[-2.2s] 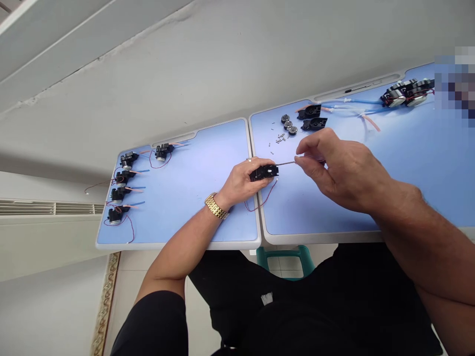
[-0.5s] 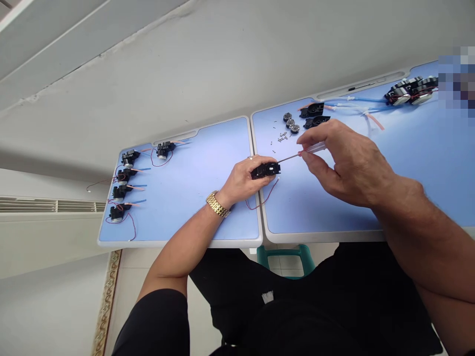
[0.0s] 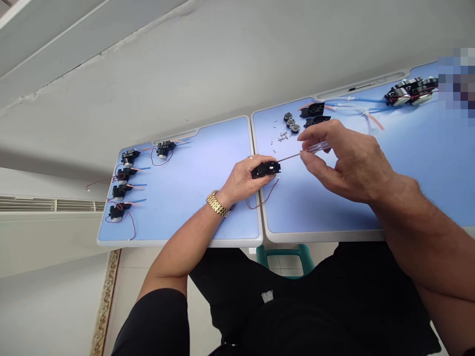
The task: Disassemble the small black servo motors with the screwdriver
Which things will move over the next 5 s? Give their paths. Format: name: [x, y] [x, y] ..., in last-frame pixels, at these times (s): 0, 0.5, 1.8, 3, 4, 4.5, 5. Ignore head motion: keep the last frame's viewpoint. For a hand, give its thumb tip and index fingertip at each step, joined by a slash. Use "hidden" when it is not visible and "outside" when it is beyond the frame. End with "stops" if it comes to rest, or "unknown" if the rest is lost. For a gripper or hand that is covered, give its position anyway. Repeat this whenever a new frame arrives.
clear-handled screwdriver: [302, 152] [305, 154] [307, 153] [303, 155] [312, 138] stops
right hand: [304, 154]/[296, 146] [305, 149]/[301, 150] [304, 146]/[309, 156] [303, 150]/[304, 161] [307, 136]/[308, 143] [309, 132]/[313, 142] [308, 130]/[316, 143]

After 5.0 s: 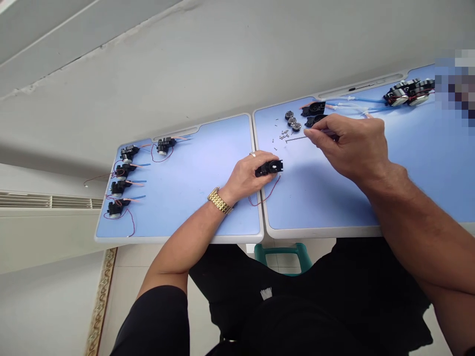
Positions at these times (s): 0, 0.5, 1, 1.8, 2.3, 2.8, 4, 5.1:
black servo motor with red wire: [269, 168] [280, 162] [276, 156] [263, 162] stops
clear-handled screwdriver: [312, 135] [312, 136] [321, 128] [313, 147] [304, 156] [301, 157] [297, 159] [295, 158]
left hand: [272, 173]/[280, 162] [280, 167]/[293, 148] [280, 162]/[286, 146] [273, 169]/[275, 156] [271, 168]/[276, 155] stops
right hand: [309, 127]/[317, 140] [310, 129]/[311, 142] [319, 118]/[321, 132] [313, 142]/[317, 151] [301, 152]/[302, 163] [300, 154]/[299, 163] [299, 159]/[296, 169] [294, 160]/[287, 157]

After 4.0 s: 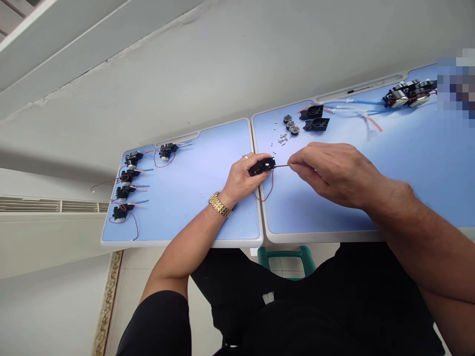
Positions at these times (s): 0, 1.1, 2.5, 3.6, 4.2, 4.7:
right hand: [296, 164]/[294, 173] [292, 165]/[284, 162] [296, 161]/[280, 156] [299, 157]/[285, 157] [294, 157]/[289, 152] [298, 157]/[290, 154]

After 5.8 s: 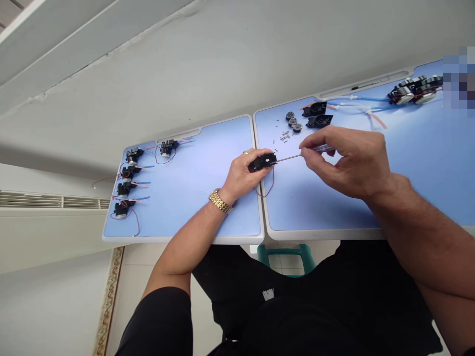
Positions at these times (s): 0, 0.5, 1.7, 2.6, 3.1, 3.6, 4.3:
black servo motor with red wire: [262, 162] [262, 162] [262, 162] [263, 162] [263, 163] [265, 166] [273, 162]
clear-handled screwdriver: [304, 153] [304, 154] [303, 155] [300, 159] [301, 156] [311, 143] [321, 131]
right hand: [309, 147]/[302, 157] [308, 147]/[299, 159] [308, 155]/[290, 158] [300, 161]/[287, 160] [306, 154]/[290, 158] [317, 140]/[305, 140] [324, 131]/[315, 123]

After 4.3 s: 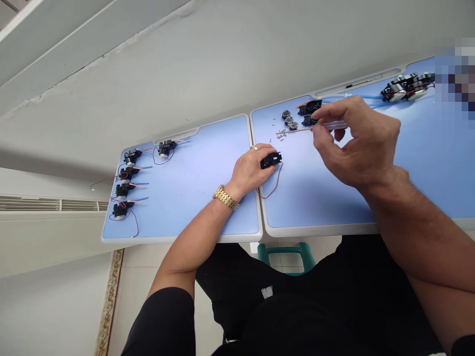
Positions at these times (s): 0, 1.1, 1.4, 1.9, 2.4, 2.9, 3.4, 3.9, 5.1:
black servo motor with red wire: [270, 160] [254, 158] [259, 162] [261, 164] [262, 166] [262, 166] [266, 167] stops
clear-handled screwdriver: [315, 129] [320, 132] [313, 137] [299, 149] [295, 152] [294, 153] stops
left hand: [270, 165]/[279, 156] [261, 167]/[264, 154] [265, 172]/[270, 158] [271, 173]/[272, 159] [269, 173]/[274, 160] [270, 173]/[274, 162] stops
right hand: [319, 128]/[309, 120] [322, 124]/[317, 125] [318, 131]/[312, 128] [301, 148]/[297, 157] [296, 150]/[294, 158] [295, 152]/[293, 160] [294, 157]/[286, 161] [295, 156]/[281, 153] [294, 153]/[282, 153]

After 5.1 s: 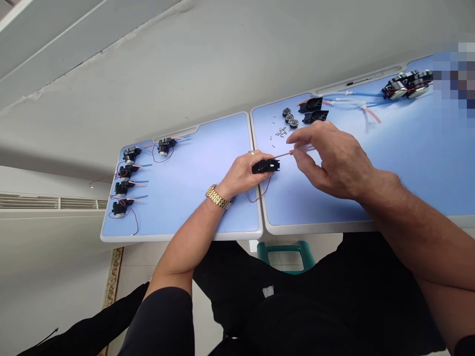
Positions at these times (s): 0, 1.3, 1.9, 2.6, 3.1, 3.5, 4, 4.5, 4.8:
black servo motor with red wire: [266, 166] [266, 167] [266, 166] [268, 167] [279, 158] [270, 160] [264, 160] stops
clear-handled screwdriver: [292, 151] [294, 148] [298, 146] [299, 143] [312, 125] [316, 124] [307, 149] [297, 153] [297, 157]
left hand: [270, 172]/[276, 162] [270, 172]/[277, 163] [270, 172]/[276, 161] [271, 172]/[279, 160] [279, 163]/[287, 151] [275, 165]/[281, 150] [273, 167]/[275, 155] stops
right hand: [295, 150]/[282, 150] [292, 150]/[288, 149] [303, 142]/[293, 147] [304, 138]/[295, 141] [319, 120]/[301, 111] [318, 121]/[303, 114] [310, 143]/[297, 147] [299, 149]/[285, 153] [300, 153]/[288, 158]

